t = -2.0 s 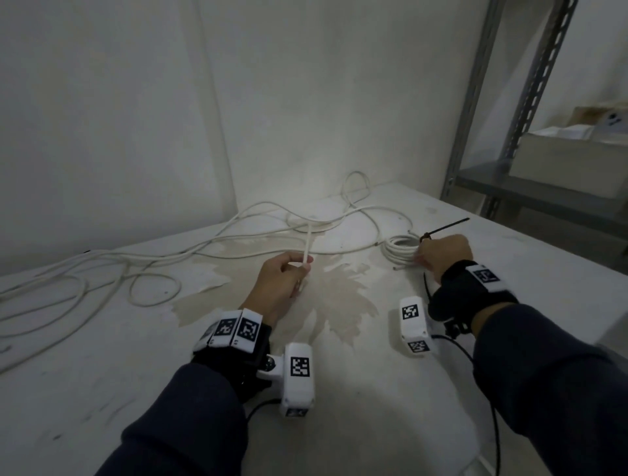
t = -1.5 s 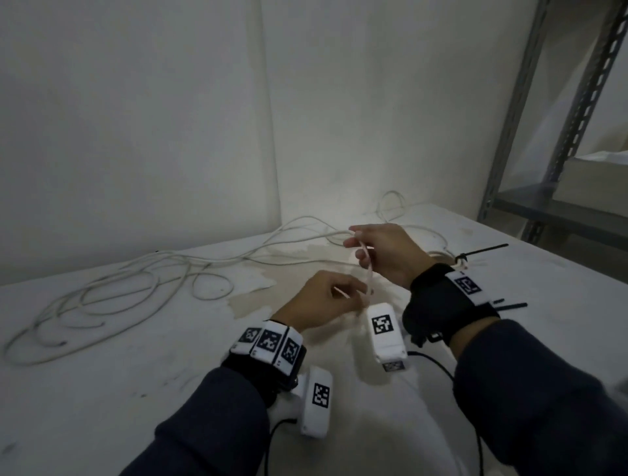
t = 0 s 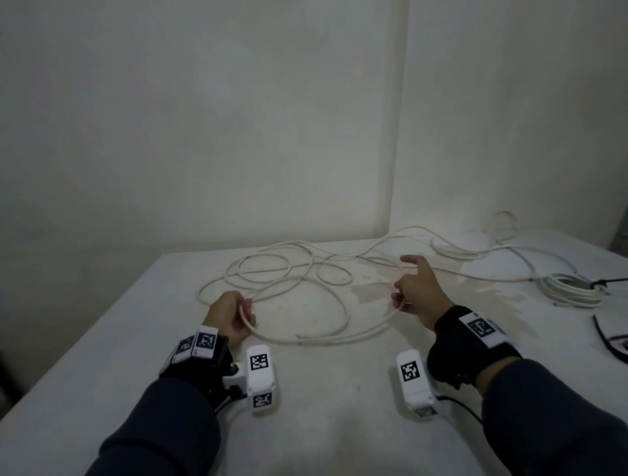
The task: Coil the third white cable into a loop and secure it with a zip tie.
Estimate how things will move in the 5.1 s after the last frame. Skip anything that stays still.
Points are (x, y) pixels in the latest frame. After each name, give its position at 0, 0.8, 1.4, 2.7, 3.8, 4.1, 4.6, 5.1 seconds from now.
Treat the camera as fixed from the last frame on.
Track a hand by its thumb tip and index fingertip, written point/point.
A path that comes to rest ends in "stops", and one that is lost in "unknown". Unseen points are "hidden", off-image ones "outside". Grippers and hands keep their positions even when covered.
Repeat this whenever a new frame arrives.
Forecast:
white cable: (309, 342) (289, 321) (258, 309) (271, 304) (281, 306) (290, 289) (295, 298) (301, 306)
left hand: (244, 302)/(249, 302) (227, 256)/(226, 258) (287, 306)/(298, 316) (295, 321)/(301, 314) (283, 293)/(279, 307) (292, 303)/(296, 296) (270, 285)/(275, 292) (286, 294)/(295, 285)
right hand: (404, 286)/(397, 263) (393, 273)/(389, 271) (362, 289)/(366, 285) (297, 313)/(306, 299) (294, 314)/(288, 273) (309, 280)/(306, 269) (314, 272)/(309, 285) (310, 278)/(317, 286)

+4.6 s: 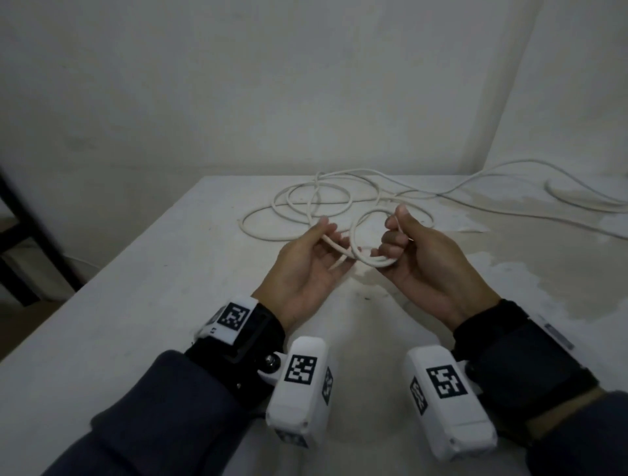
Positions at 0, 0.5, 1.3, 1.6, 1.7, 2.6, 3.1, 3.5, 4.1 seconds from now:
white cable: (368, 238) (376, 249) (373, 260) (374, 257) (375, 256) (362, 246) (355, 239) (361, 240) (367, 233)
left hand: (333, 218)/(340, 227) (356, 231)/(368, 220) (369, 220)/(370, 249) (369, 229)/(382, 226) (369, 228)/(382, 226) (354, 222)/(369, 219) (346, 212)/(364, 202) (354, 215)/(371, 202) (350, 253)/(359, 259)
right hand: (398, 204)/(392, 222) (392, 213)/(403, 225) (364, 220)/(366, 212) (372, 212)/(392, 228) (372, 212)/(392, 229) (364, 239)/(369, 224) (376, 209)/(358, 240) (377, 207)/(384, 240) (384, 197)/(395, 226)

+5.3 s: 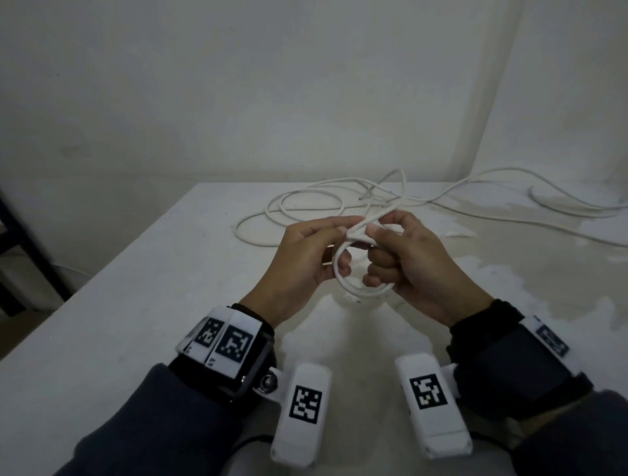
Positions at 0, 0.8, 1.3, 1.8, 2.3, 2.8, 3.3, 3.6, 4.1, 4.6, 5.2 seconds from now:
white cable: (363, 261) (353, 251) (351, 243) (357, 228) (366, 233) (360, 247) (360, 251) (350, 254) (352, 262) (335, 251) (337, 251)
left hand: (344, 232)/(367, 223) (349, 218)/(361, 214) (335, 209)/(354, 204) (322, 203)/(356, 237) (335, 243)/(328, 216) (334, 225)/(347, 220) (340, 223)/(357, 210) (337, 222)/(340, 218) (349, 225)/(336, 235) (310, 217)/(309, 235) (312, 214)/(317, 229)
right hand: (366, 227)/(377, 223) (360, 253)/(370, 235) (359, 234)/(350, 249) (383, 197)/(381, 226) (399, 200)/(376, 214) (381, 217)/(381, 230) (374, 219)/(382, 232) (366, 223)/(377, 234) (356, 232)/(362, 237) (402, 213)/(348, 200) (357, 245)/(344, 220)

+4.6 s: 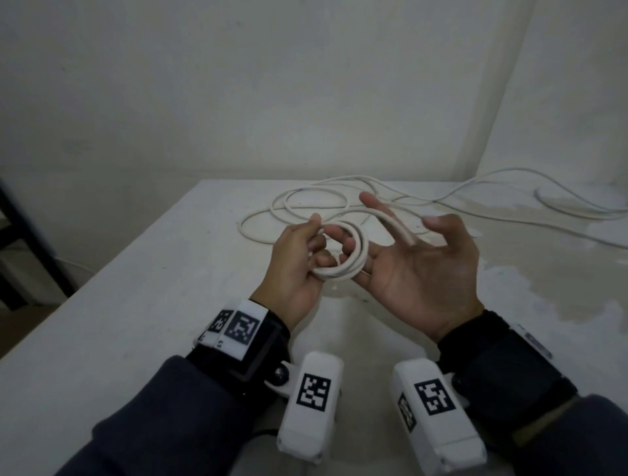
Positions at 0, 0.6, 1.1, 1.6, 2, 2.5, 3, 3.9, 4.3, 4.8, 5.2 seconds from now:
white cable: (342, 249) (345, 250) (365, 294) (353, 274) (347, 266) (356, 263) (368, 268) (547, 294) (539, 303) (489, 291) (325, 278)
black zip tie: hidden hidden hidden hidden hidden hidden hidden hidden outside outside (404, 230)
left hand: (317, 215)/(316, 233) (319, 212)/(324, 227) (346, 266)/(355, 255) (350, 225)/(339, 247) (336, 221)/(328, 245) (334, 226)/(334, 248) (351, 238)/(353, 240) (541, 251)/(540, 260) (536, 260)/(528, 272) (489, 247)/(478, 256) (321, 237)/(301, 251)
right hand: (413, 212)/(357, 199) (365, 243)/(352, 218) (385, 265)/(370, 247) (366, 242)/(368, 247) (357, 266)/(363, 255) (366, 248)/(356, 254) (374, 246)/(369, 250) outside outside outside (405, 230)/(414, 220)

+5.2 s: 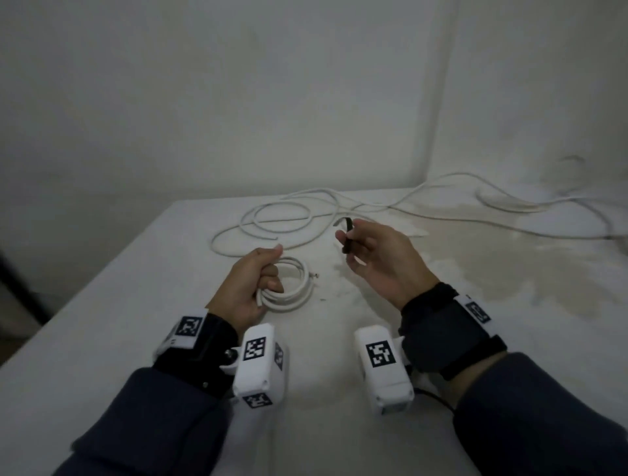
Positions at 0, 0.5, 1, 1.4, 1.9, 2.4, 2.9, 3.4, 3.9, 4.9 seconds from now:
white cable: (286, 283) (294, 280) (290, 283) (293, 285) (298, 287) (299, 285) (302, 288) stops
black zip tie: (347, 236) (326, 242) (323, 247) (324, 245) (320, 264) stops
left hand: (281, 247)/(261, 260) (293, 246)/(282, 256) (289, 247)/(276, 258) (295, 252)/(278, 261) (298, 254)/(310, 256) (295, 249)/(310, 253) (300, 248)/(315, 251) (300, 249)/(315, 251) (304, 249)/(317, 252) (307, 251)/(320, 260)
right hand: (349, 235)/(354, 227) (320, 244)/(316, 228) (322, 238)/(320, 241) (307, 267)/(311, 252) (305, 278)/(316, 268) (315, 242)/(310, 217) (310, 260)/(296, 236) (310, 260)/(297, 238) (311, 255)/(303, 241) (314, 250)/(307, 243)

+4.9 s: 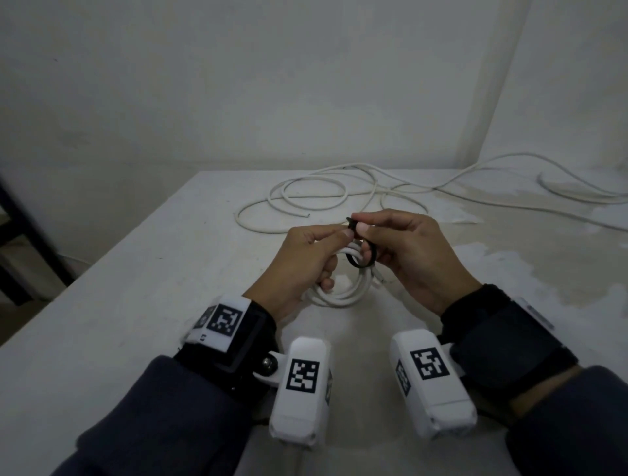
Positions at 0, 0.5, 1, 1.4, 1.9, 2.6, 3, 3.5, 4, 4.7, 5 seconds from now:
white cable: (341, 276) (338, 275) (337, 275) (344, 283) (365, 287) (351, 282) (359, 287) (353, 292) (359, 289) (354, 295) (365, 300)
black zip tie: (360, 247) (354, 241) (353, 235) (358, 242) (384, 230) (364, 220) (380, 221) (374, 232) (386, 231) (382, 236) (395, 242)
left hand: (349, 231)/(364, 241) (343, 228)/(358, 232) (342, 227)/(358, 233) (351, 232)/(367, 245) (369, 239)/(366, 251) (350, 229)/(357, 238) (379, 246)/(365, 262) (377, 241)/(365, 270) (384, 247)/(371, 264) (377, 247)/(364, 267) (392, 254)/(377, 276)
right hand: (357, 230)/(351, 221) (351, 242)/(346, 219) (352, 234)/(350, 223) (360, 218)/(356, 241) (389, 210)/(391, 214) (354, 225)/(347, 223) (371, 221)/(370, 223) (368, 218)/(366, 228) (383, 214)/(382, 226) (378, 222)/(380, 233) (391, 230)/(392, 237)

